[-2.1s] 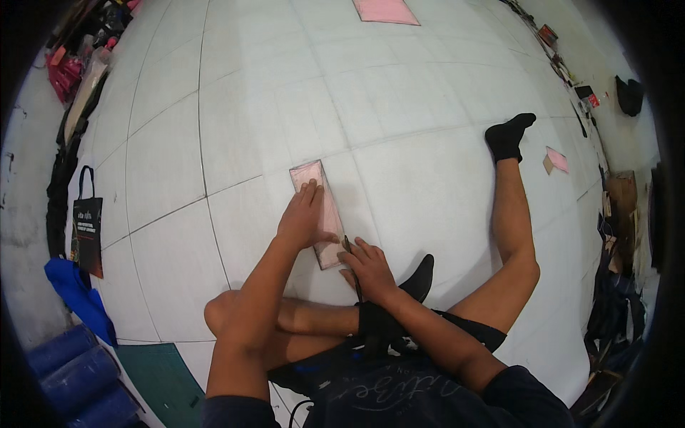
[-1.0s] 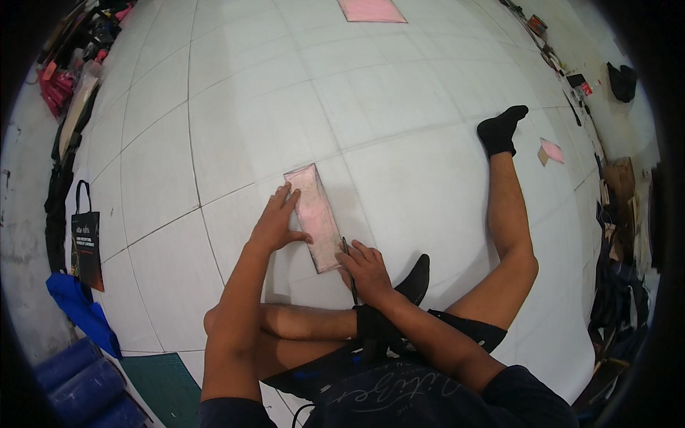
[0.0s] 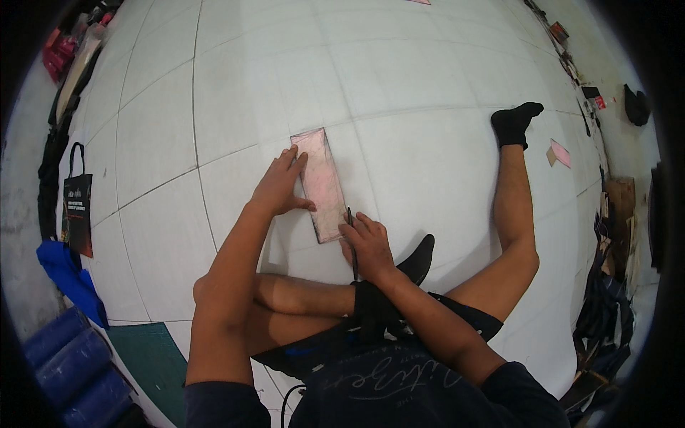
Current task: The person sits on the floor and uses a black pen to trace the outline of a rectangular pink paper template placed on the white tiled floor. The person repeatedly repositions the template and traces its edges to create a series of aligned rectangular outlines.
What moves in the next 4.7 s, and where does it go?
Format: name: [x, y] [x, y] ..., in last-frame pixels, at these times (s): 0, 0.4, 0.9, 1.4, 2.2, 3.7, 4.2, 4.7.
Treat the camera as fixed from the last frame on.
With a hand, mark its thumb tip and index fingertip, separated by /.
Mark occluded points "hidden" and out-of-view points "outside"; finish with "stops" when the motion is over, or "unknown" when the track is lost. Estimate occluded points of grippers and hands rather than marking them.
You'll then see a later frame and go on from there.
long rectangular pink paper template: [320, 184] [323, 185] [323, 186] [325, 187] hidden [323, 186] [319, 185] [347, 191]
black pen: [352, 244] [354, 244] [367, 178] [346, 127] [373, 254] [347, 130] [355, 236] [402, 226]
left hand: [312, 210]/[303, 154] [314, 214]/[312, 154] [328, 216]/[317, 150] [328, 217]/[319, 151] unknown
right hand: [346, 244]/[343, 226] [347, 245]/[343, 226] [355, 166]/[354, 150] [332, 131]/[332, 125] [365, 251]/[359, 240] [333, 133]/[334, 127] [356, 234]/[347, 222] [394, 226]/[393, 212]

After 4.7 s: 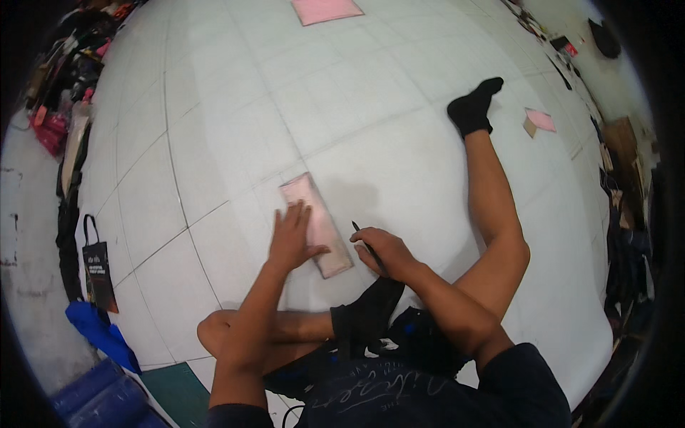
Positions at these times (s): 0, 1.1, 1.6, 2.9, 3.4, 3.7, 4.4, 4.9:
long rectangular pink paper template: [317, 225] [314, 212] [314, 212] [322, 212] stops
black pen: [369, 248] [352, 247] [352, 247] [333, 154] [346, 215] [370, 257] [360, 227] [337, 159]
right hand: [362, 250]/[357, 238] [346, 253]/[338, 235] [345, 252]/[338, 235] [318, 160]/[318, 155] [341, 212]/[336, 205] [361, 259]/[358, 252] [352, 246]/[362, 244] [320, 174]/[327, 172]

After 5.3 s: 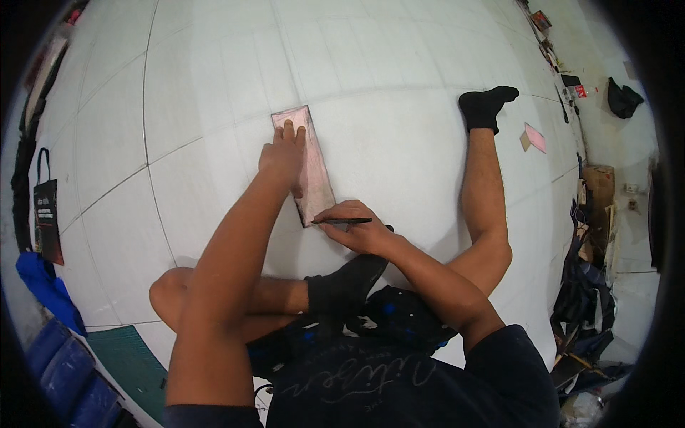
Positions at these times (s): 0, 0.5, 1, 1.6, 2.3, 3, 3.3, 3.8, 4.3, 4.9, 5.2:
long rectangular pink paper template: [305, 165] [306, 165] [305, 166] [297, 165] [325, 166] [335, 171] [343, 172] [339, 159] stops
black pen: [342, 220] [346, 221] [347, 222] [434, 204] [480, 235] [428, 232] [380, 217] [365, 205] stops
left hand: [294, 198]/[299, 127] [294, 198]/[300, 128] [293, 197]/[300, 127] [290, 196]/[287, 142] [320, 206]/[313, 150] [319, 195]/[310, 146] [323, 180]/[303, 137] [332, 170]/[312, 120] [326, 171]/[309, 121] [326, 171]/[310, 115] [330, 185]/[321, 118]
right hand: [324, 228]/[319, 221] [334, 229]/[329, 222] [331, 231]/[328, 223] [412, 195]/[406, 184] [479, 220]/[478, 205] [422, 216]/[423, 211] [372, 218]/[370, 198] [355, 205]/[353, 183] stops

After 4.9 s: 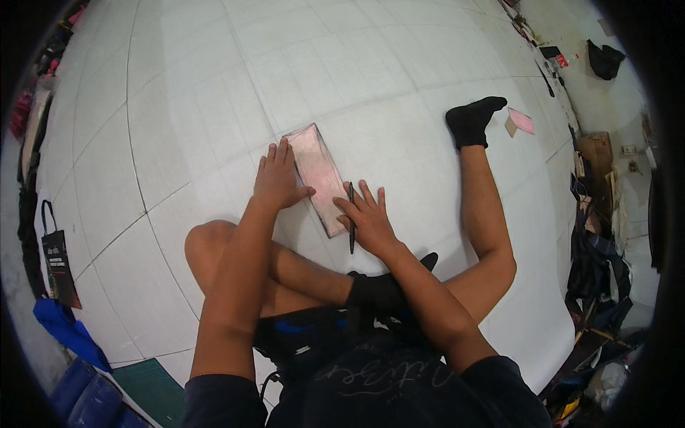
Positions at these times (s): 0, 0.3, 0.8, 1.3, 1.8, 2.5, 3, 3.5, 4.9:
long rectangular pink paper template: [318, 180] [319, 179] [322, 181] [322, 183] [319, 179] [319, 179] [319, 179] [320, 181] [350, 169]
black pen: [352, 218] [352, 217] [365, 167] [335, 129] [364, 214] [360, 234] [387, 222] [348, 143] [379, 218]
left hand: [311, 195]/[287, 143] [316, 208]/[298, 145] [324, 211]/[309, 146] [326, 211]/[313, 145] [324, 210]/[311, 142] [324, 208]/[309, 140] [323, 208]/[309, 141] [324, 209]/[310, 142] [357, 198]/[330, 141]
right hand: [341, 219]/[336, 199] [341, 218]/[337, 198] [350, 160]/[350, 143] [324, 130]/[323, 125] [356, 210]/[353, 200] [342, 239]/[341, 233] [367, 223]/[369, 220] [335, 144]/[334, 138] [371, 219]/[372, 199]

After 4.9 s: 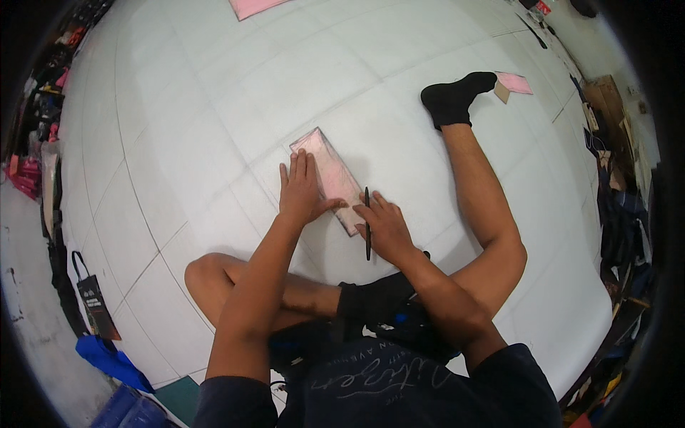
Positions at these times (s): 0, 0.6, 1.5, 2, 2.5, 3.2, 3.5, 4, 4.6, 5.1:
black pen: [367, 224] [365, 222] [366, 220] [365, 222] [365, 222] [366, 221] [378, 185] [339, 127] [385, 212] [396, 224]
left hand: [343, 207]/[306, 157] [323, 199]/[296, 154] [329, 204]/[295, 152] [327, 204]/[297, 151] [332, 206]/[310, 150] [337, 204]/[311, 148] stops
right hand: [359, 226]/[357, 206] [353, 227]/[351, 204] [354, 224]/[353, 203] [353, 226]/[352, 203] [352, 228]/[352, 207] [355, 227]/[354, 205] [362, 183]/[360, 165] [321, 129]/[323, 123] [373, 206]/[370, 198] [384, 225]/[382, 216]

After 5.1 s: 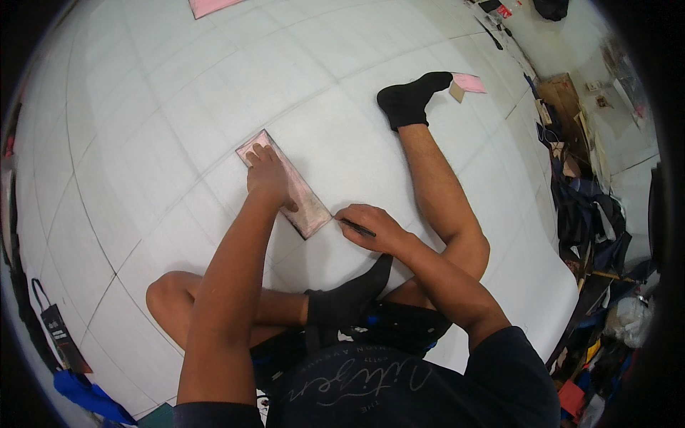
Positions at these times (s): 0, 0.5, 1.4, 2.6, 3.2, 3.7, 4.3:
long rectangular pink paper template: [284, 184] [284, 186] [283, 184] [283, 184] [302, 171] [312, 163] [286, 186]
black pen: [356, 227] [267, 127] [335, 228] [316, 259] [359, 215] [353, 212] [333, 240]
left hand: [290, 214]/[264, 149] [290, 214]/[264, 151] [291, 211]/[261, 147] [290, 211]/[261, 147] [305, 195]/[270, 152] [311, 181]/[285, 145] [282, 207]/[253, 168]
right hand: [344, 228]/[341, 219] [275, 148]/[281, 145] [318, 236]/[316, 232] [313, 254]/[308, 241] [353, 213]/[351, 202] [342, 212]/[340, 195] [322, 246]/[315, 226]

